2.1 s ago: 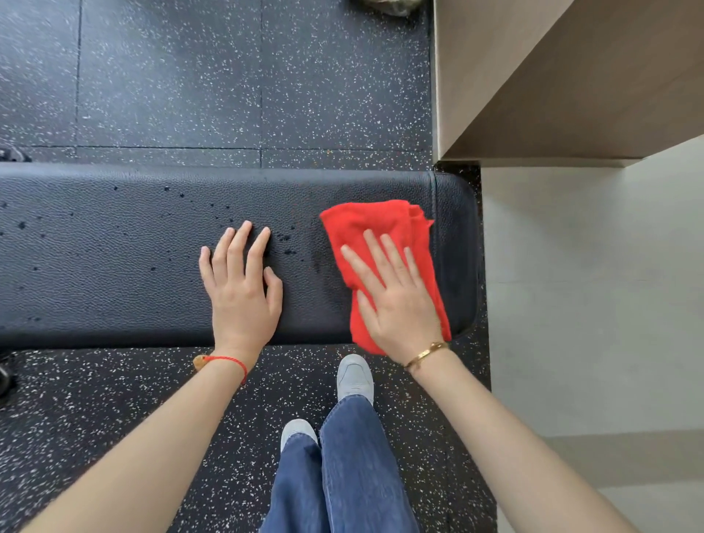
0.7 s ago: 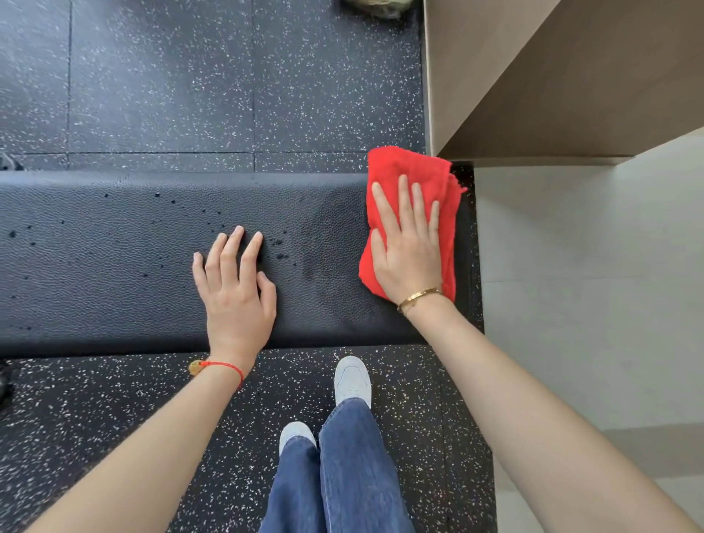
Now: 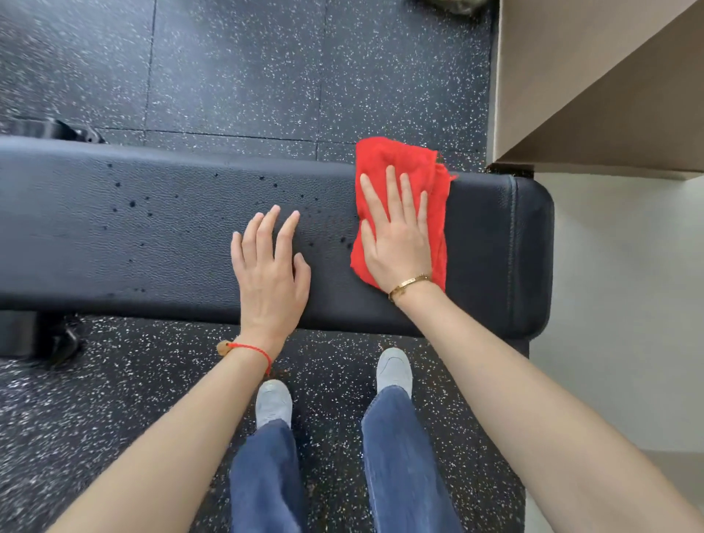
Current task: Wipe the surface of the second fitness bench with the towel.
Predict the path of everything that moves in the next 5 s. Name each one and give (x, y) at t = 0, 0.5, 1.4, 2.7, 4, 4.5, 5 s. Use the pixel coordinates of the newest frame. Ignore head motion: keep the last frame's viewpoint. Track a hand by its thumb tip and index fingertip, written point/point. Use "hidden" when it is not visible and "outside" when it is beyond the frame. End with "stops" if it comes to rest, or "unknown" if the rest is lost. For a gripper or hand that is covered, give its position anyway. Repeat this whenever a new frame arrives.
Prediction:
red towel: (401, 213) (374, 221) (339, 262) (371, 267) (362, 267) (328, 249) (293, 202)
left hand: (291, 256)/(288, 215) (248, 255)/(246, 217) (245, 255)/(234, 216) (244, 256)/(235, 219) (245, 256)/(236, 218) (243, 256)/(234, 217) (217, 244)/(211, 205)
right hand: (369, 223)/(369, 180) (342, 228)/(347, 185) (315, 281)/(304, 239) (344, 274)/(348, 232) (339, 280)/(335, 237) (299, 262)/(296, 218) (262, 212)/(261, 168)

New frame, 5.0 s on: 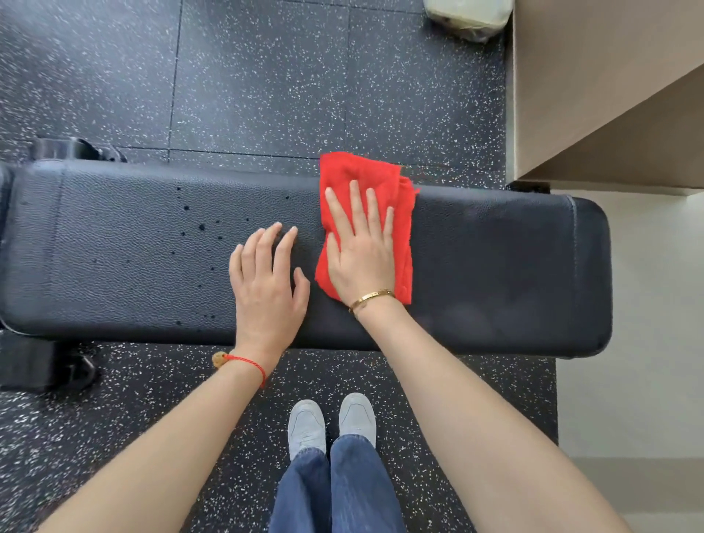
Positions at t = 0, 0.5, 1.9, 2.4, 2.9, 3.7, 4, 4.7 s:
red towel: (366, 225) (396, 225) (262, 237) (288, 266) (199, 254) (229, 268) (279, 251) (260, 230)
left hand: (292, 268)/(286, 229) (269, 268)/(267, 228) (127, 255)/(122, 216) (127, 256)/(123, 216) (127, 257)/(124, 216) stops
right hand: (335, 235)/(334, 192) (365, 231)/(369, 189) (229, 248)/(231, 204) (256, 277)/(263, 233) (170, 271)/(163, 226) (203, 283)/(195, 238) (246, 249)/(254, 205) (223, 230)/(215, 185)

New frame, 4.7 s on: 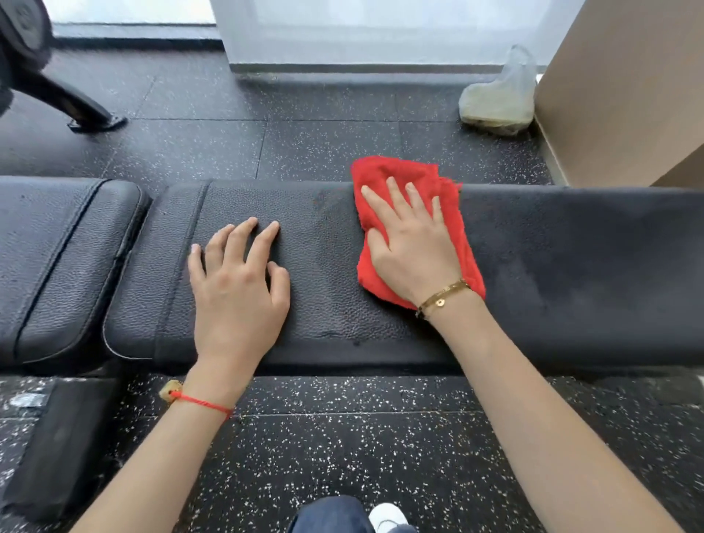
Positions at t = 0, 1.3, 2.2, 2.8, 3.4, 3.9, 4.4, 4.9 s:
red towel: (412, 229) (439, 252) (410, 274) (353, 289) (311, 282) (317, 252) (427, 252) (527, 283)
left hand: (270, 265)/(267, 226) (274, 263)/(270, 226) (247, 258)/(243, 226) (198, 265)/(196, 234) (198, 263)/(197, 232) (200, 264)/(197, 231) (196, 266)/(196, 236) (329, 273)/(331, 246)
right hand: (372, 230)/(365, 185) (397, 250)/(392, 203) (378, 275)/(364, 228) (318, 296)/(300, 247) (279, 289)/(256, 242) (280, 255)/(264, 208) (389, 247)/(388, 202) (495, 273)/(493, 228)

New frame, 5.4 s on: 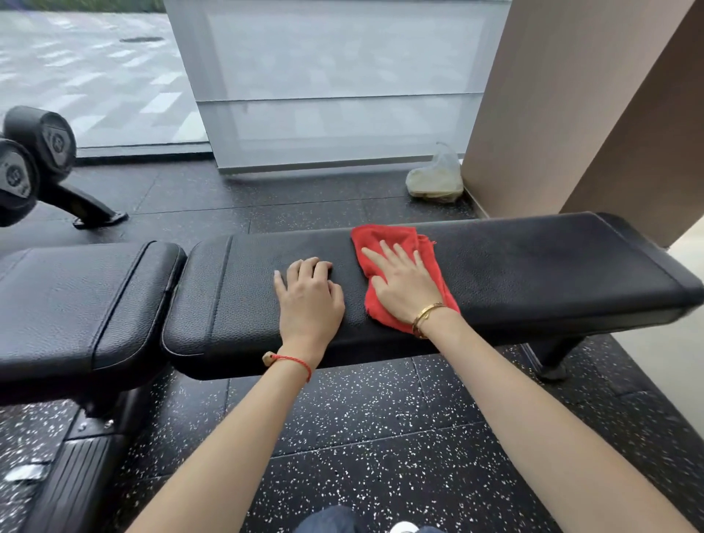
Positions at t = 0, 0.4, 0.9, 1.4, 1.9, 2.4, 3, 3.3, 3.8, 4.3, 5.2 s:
red towel: (401, 276) (370, 279) (331, 268) (306, 260) (315, 262) (368, 263) (349, 265) (300, 257) (188, 293) (136, 307) (109, 259)
left hand: (329, 284)/(328, 268) (259, 293)/(259, 277) (239, 291)/(237, 275) (238, 292)/(236, 273) (237, 292)/(235, 272) (237, 292)/(235, 272) (236, 294)/(234, 274) (236, 292)/(234, 272) (43, 329)/(42, 304) outside outside
right hand: (375, 275)/(364, 246) (344, 279)/(330, 252) (306, 269)/(290, 242) (277, 263)/(266, 236) (287, 263)/(278, 236) (342, 260)/(336, 233) (322, 264)/(310, 238) (276, 259)/(258, 238) (161, 304)/(128, 287) (108, 327)/(66, 306) (72, 266)/(56, 245)

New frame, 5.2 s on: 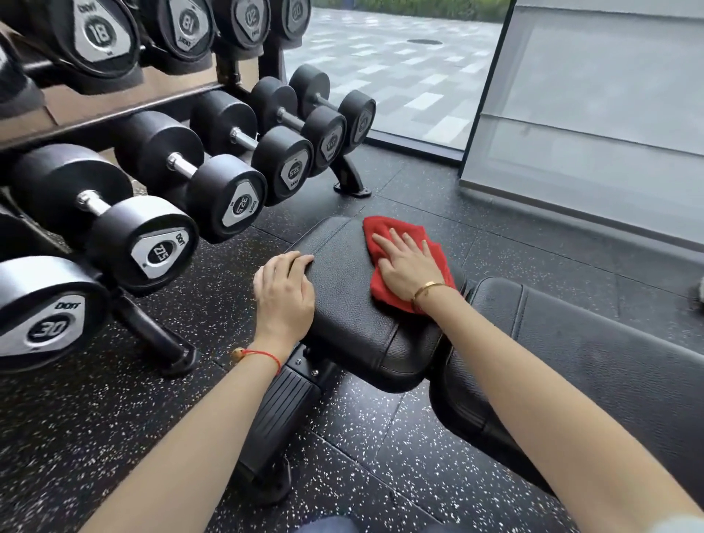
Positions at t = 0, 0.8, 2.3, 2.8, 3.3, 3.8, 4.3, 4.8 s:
red towel: (406, 264) (340, 275) (406, 296) (423, 328) (498, 305) (512, 314) (574, 398) (627, 430)
left hand: (302, 278)/(309, 260) (275, 295)/(273, 270) (310, 292)/(291, 268) (319, 291)/(297, 264) (411, 302)/(400, 274) (409, 307)/(398, 279) (422, 314)/(416, 287) (521, 358)/(514, 330)
right hand: (381, 259)/(375, 233) (315, 281)/(300, 251) (386, 300)/(368, 269) (399, 335)/(379, 297) (472, 300)/(470, 268) (484, 301)/(480, 271) (543, 390)/(533, 342) (588, 417)/(578, 366)

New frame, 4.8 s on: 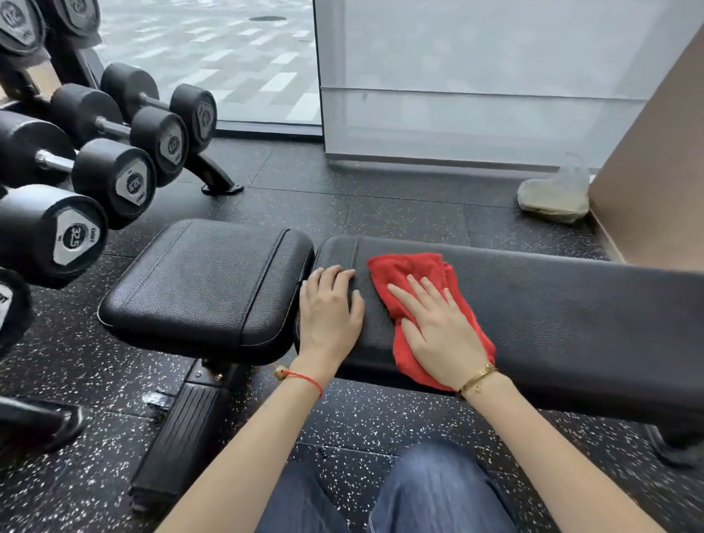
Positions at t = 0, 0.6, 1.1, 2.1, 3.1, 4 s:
red towel: (429, 316) (467, 334) (471, 303) (595, 330) (664, 303) outside
left hand: (353, 292)/(347, 271) (355, 298)/(347, 276) (355, 297)/(348, 276) (489, 315)/(483, 288) (557, 321)/(547, 299) (554, 321)/(548, 297)
right hand: (404, 318)/(392, 282) (443, 335)/(431, 297) (445, 298)/(436, 265) (571, 318)/(563, 285) (636, 290)/(633, 264) outside

